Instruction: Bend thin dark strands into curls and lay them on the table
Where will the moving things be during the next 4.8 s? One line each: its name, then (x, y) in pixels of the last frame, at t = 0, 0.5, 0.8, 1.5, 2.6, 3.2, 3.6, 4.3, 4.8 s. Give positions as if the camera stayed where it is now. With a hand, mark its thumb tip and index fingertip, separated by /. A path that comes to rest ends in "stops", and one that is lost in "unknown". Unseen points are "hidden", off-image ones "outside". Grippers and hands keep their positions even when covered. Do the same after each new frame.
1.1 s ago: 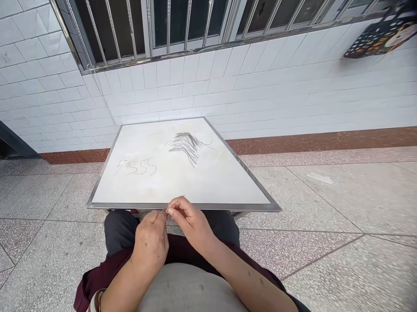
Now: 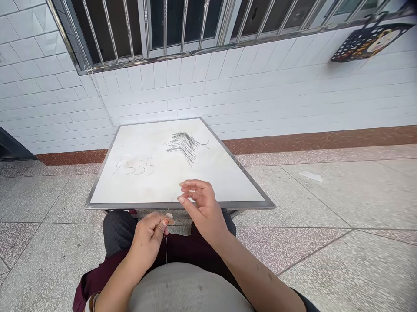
thin dark wire strand: (165, 225) (162, 230) (158, 223) (163, 216) (158, 223) (158, 208) (160, 209) (160, 207) (156, 207)
left hand: (167, 218)/(174, 226) (168, 226)/(171, 239) (162, 217)/(165, 223) (169, 219)/(173, 217) (157, 215)/(165, 222) (159, 210)/(165, 203) (161, 209)/(165, 207) (163, 207)/(167, 204) (161, 203)/(166, 198)
right hand: (182, 197)/(184, 188) (173, 216)/(164, 223) (172, 210)/(166, 218) (174, 204)/(176, 215) (162, 208)/(169, 218) (170, 202)/(166, 204) (163, 194)/(169, 205) (168, 195)/(171, 205) (165, 197)/(163, 203)

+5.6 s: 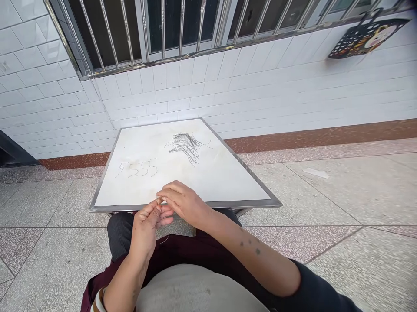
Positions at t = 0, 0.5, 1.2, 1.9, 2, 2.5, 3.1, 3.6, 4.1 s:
thin dark wire strand: (161, 205) (164, 204) (166, 206) (164, 212) (164, 209) (164, 212) (167, 214) stops
left hand: (162, 203)/(165, 198) (161, 204)/(164, 199) (164, 206)/(167, 201) (165, 209)/(168, 208) (164, 208)/(166, 206) (160, 204)/(161, 199) (162, 204)/(165, 204) (164, 204)/(167, 204) (160, 203)/(163, 203)
right hand: (166, 197)/(159, 198) (176, 195)/(166, 194) (178, 202)/(168, 200) (169, 204)/(161, 207) (172, 202)/(163, 201) (169, 217)/(168, 216) (171, 216)/(170, 219) stops

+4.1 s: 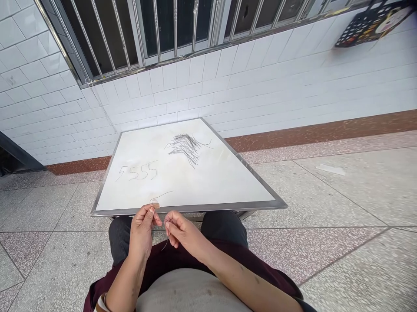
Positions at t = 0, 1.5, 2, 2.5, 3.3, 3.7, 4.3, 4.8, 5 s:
left hand: (154, 208)/(158, 207) (163, 218)/(170, 226) (168, 220)/(175, 228) (161, 214)/(166, 231) (164, 214)/(167, 228) (164, 214)/(167, 220) (154, 206)/(157, 209) (156, 205)/(160, 203) (156, 206)/(160, 205)
right hand: (164, 221)/(166, 226) (168, 212)/(164, 219) (169, 211)/(163, 215) (166, 212)/(161, 219) (169, 210)/(163, 216) (166, 208)/(160, 212) (162, 221)/(160, 224) (163, 223)/(156, 228) (161, 226)/(159, 228)

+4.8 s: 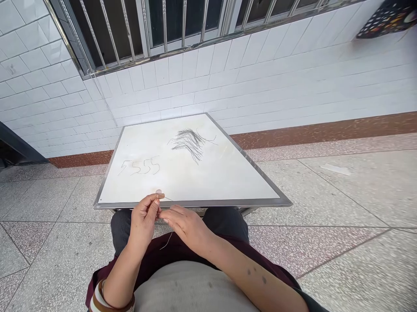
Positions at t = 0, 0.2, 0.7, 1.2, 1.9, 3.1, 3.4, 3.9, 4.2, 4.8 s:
thin dark wire strand: (160, 212) (160, 213) (162, 212) (163, 211) (163, 215) (166, 215) (164, 213) (164, 213) (166, 212) (170, 212)
left hand: (160, 199)/(164, 197) (161, 199)/(164, 199) (161, 198)/(164, 196) (163, 199)/(165, 197) (164, 204)/(166, 203) (163, 204)/(164, 202) (164, 206)/(163, 204) (164, 207)/(164, 201) (166, 207)/(164, 200) (175, 214)/(163, 194)
right hand: (167, 216)/(160, 221) (164, 219)/(163, 221) (167, 214)/(165, 219) (169, 215)/(165, 221) (169, 218)/(168, 226) (170, 214)/(169, 218) (170, 214)/(168, 218) (170, 215)/(171, 221) (172, 214)/(172, 220) (173, 211)/(172, 217)

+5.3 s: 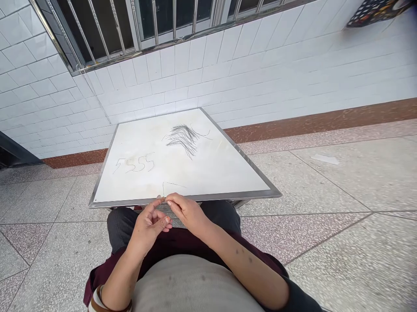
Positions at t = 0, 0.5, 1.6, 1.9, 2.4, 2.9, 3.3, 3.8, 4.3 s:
thin dark wire strand: (165, 199) (167, 199) (155, 215) (155, 213) (151, 206) (153, 192) (152, 189) (156, 188) (164, 169)
left hand: (171, 216)/(165, 200) (176, 221)/(170, 203) (148, 199)/(148, 191) (148, 200)/(146, 190) (152, 203)/(149, 189) (155, 204)/(155, 196) (158, 208)/(157, 197) (163, 207)/(161, 199) (152, 200)/(153, 197)
right hand: (170, 201)/(167, 205) (172, 199)/(169, 204) (161, 218)/(159, 223) (160, 216)/(159, 220) (154, 203)/(152, 203) (155, 191)/(151, 192) (152, 187)/(152, 189) (156, 186)/(156, 188) (163, 160)/(162, 162)

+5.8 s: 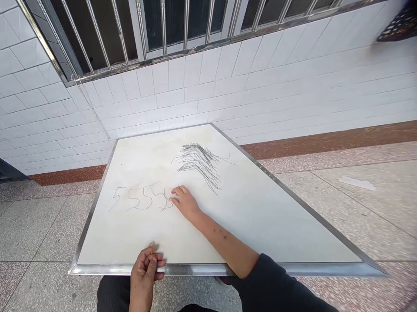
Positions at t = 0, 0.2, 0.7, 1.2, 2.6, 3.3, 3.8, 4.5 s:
left hand: (156, 252)/(157, 248) (156, 254)/(158, 249) (181, 221)/(183, 206) (179, 221)/(180, 207) (168, 196)/(162, 177) (164, 195)/(164, 179) (162, 195)/(160, 178) (164, 189)/(156, 176)
right hand: (173, 198)/(172, 195) (172, 197)/(172, 195) (177, 197)/(176, 200) (175, 194)/(173, 192) (178, 187)/(177, 186) (171, 192)/(168, 182) (172, 194)/(168, 185) (176, 183)/(172, 184)

